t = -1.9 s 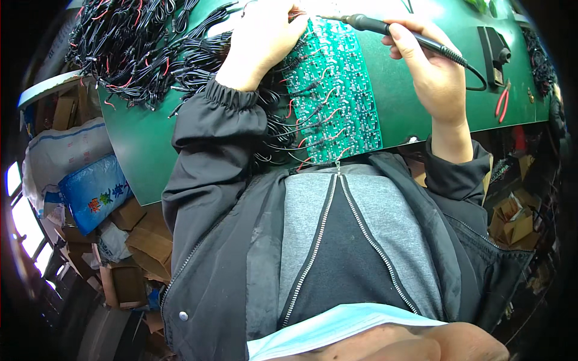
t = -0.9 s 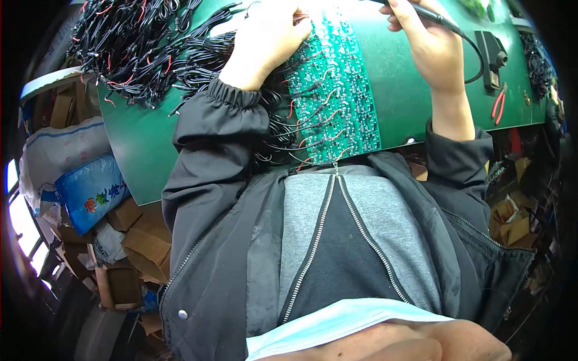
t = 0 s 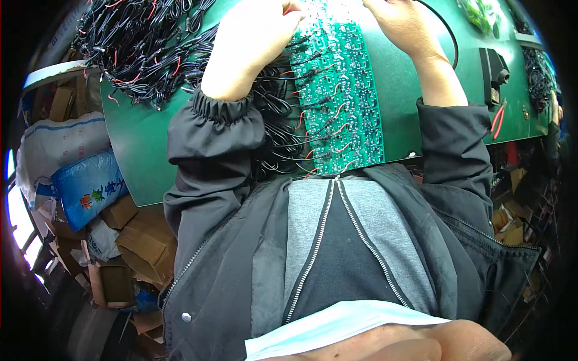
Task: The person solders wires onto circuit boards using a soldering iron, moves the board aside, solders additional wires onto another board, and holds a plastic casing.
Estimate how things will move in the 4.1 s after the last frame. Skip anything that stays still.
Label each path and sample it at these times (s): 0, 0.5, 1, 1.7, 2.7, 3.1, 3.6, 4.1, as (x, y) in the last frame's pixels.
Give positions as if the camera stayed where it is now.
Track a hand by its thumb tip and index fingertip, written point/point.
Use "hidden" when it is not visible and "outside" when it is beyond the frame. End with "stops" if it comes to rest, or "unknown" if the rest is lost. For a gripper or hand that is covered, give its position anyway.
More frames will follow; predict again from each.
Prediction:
black soldering iron: (365, 2) (328, 3) (392, 27) (371, 4) (397, 42) (417, 23) (411, 4) (420, 7)
left hand: (299, 15)/outside (288, 19)/(288, 19) (314, 26)/(307, 24) (324, 10)/(317, 1) (314, 15)/(308, 7) (314, 15)/(308, 6) (316, 12)/outside (315, 14)/(309, 3)
right hand: outside (320, 10)/outside (354, 20)/outside (352, 23)/outside (387, 44)/(380, 28) (393, 20)/(388, 10) outside outside

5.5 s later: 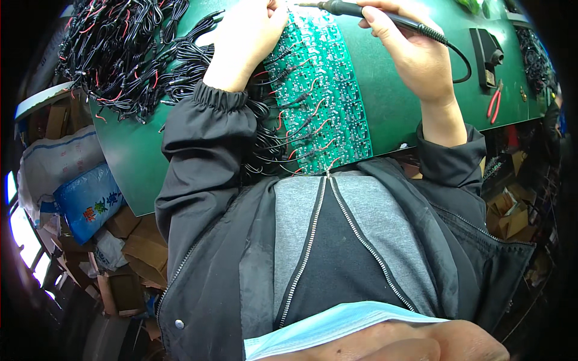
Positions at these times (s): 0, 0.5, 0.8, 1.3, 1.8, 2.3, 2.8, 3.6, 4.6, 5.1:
black soldering iron: (381, 15) (371, 14) (386, 10) (412, 19) (404, 14) (407, 14) (403, 15) outside outside outside
left hand: (280, 7)/outside (283, 7)/outside (285, 7)/outside (290, 5)/outside outside outside outside outside outside outside
right hand: (369, 17)/(362, 10) (357, 15)/(351, 10) (365, 12)/(359, 5) (397, 14)/(389, 8) (396, 10)/outside (398, 12)/(400, 1) (398, 13)/outside outside outside outside

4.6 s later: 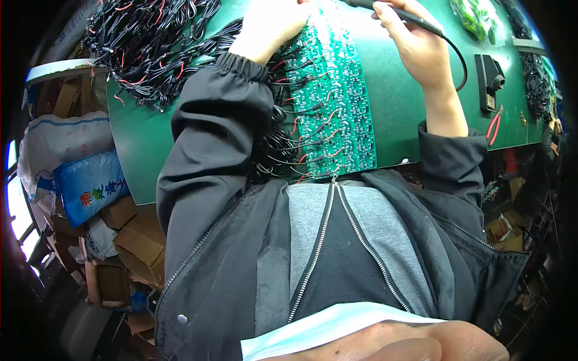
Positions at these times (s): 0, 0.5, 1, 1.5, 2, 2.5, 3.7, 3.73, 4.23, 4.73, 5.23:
black soldering iron: (396, 12) (389, 21) (383, 18) (405, 19) (392, 16) (381, 14) (464, 108) (467, 113) (485, 148) (482, 142) (483, 153)
green circuit board panel with cables attached: (322, 41) (322, 41) (322, 41) (322, 41) (322, 41) (322, 41) (322, 41) (331, 36) (350, 90) hidden (346, 149)
left hand: outside (304, 2)/outside (307, 1)/outside outside outside outside outside outside (329, 27)/outside unknown
right hand: (377, 13)/(374, 5) (378, 19)/(373, 19) (372, 19)/(367, 20) (386, 14)/(380, 14) (376, 13)/(371, 10) (371, 15)/(364, 13) (466, 114)/(466, 98) (470, 121)/(470, 104) (489, 160)/(490, 142) (487, 156)/(487, 138) (491, 174)/(492, 155)

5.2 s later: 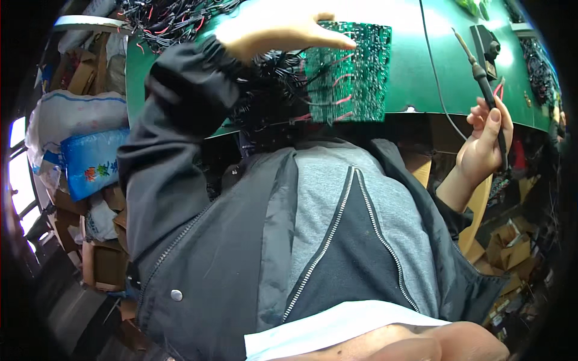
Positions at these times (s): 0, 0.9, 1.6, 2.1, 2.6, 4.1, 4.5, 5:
black soldering iron: (488, 95) (438, 15) (488, 97) (515, 142) (500, 106) (384, 90) (388, 84) (421, 66)
green circuit board panel with cables attached: (349, 70) (166, 213) hidden hidden hidden hidden hidden hidden
green circuit board panel with cables attached: (348, 101) (183, 258) hidden hidden hidden hidden hidden hidden
bare green circuit board panel: hidden hidden hidden outside outside (345, 73) (347, 68) (345, 62)
bare green circuit board panel: hidden hidden hidden hidden outside (327, 5) outside outside
left hand: (355, 43)/(349, 17) (146, 229)/(145, 221) (239, 14)/outside outside outside (301, 12)/(294, 8) (301, 7)/(294, 4) (261, 31)/(260, 19)
right hand: (500, 114)/(496, 98) (456, 25)/(431, 12) (499, 119)/(497, 101) (519, 154)/(520, 142) (499, 118)/(501, 106) (354, 120)/(378, 88) (357, 115)/(380, 84) (387, 81)/(416, 61)

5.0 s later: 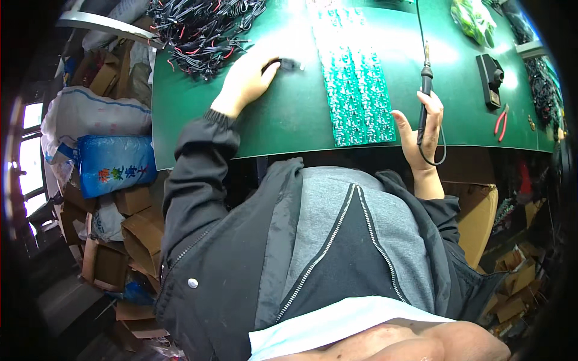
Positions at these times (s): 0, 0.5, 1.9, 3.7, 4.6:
bunch of coiled black cables: (282, 65) (253, 101) (253, 101) (253, 101) (218, 51)
left hand: (279, 61)/(278, 48) (265, 34)/(264, 30) (240, 15)/(238, 6) (242, 34)/(237, 33) (211, 50)/(215, 42)
right hand: (393, 113)/(420, 94) (395, 106)/(414, 92) (397, 106)/(413, 94) (404, 106)/(413, 96) (408, 105)/(416, 95)

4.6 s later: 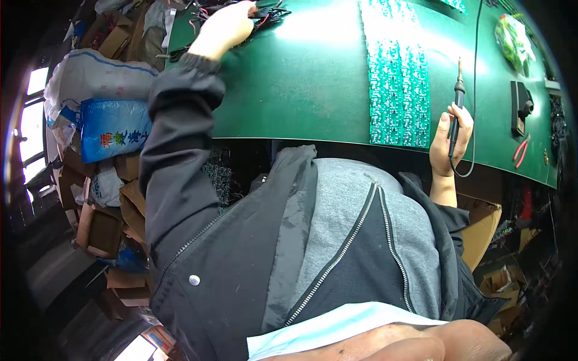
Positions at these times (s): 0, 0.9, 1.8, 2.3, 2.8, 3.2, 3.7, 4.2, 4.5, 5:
black soldering iron: (457, 111) (458, 115) (410, 117) (441, 149) (438, 179) (434, 177) (450, 155) (457, 175) (447, 173) (445, 172)
bare green circuit board panel: (399, 95) (399, 95) (404, 115) (411, 127) stops
bunch of coiled black cables: (257, 16) (293, 69) (302, 93) (315, 100) (305, 99) stops
left hand: (250, 14)/(254, 7) (306, 26)/(298, 25) (368, 126)/(367, 118) (379, 140)/(378, 132) (376, 137)/(373, 132) unknown
right hand: (446, 117)/(456, 109) (446, 117)/(456, 109) (389, 130)/(399, 108) (430, 160)/(432, 146) (439, 183)/(440, 170) (434, 179)/(435, 167) (451, 167)/(451, 148) (455, 174)/(459, 161) (444, 173)/(447, 161) (442, 172)/(446, 160)

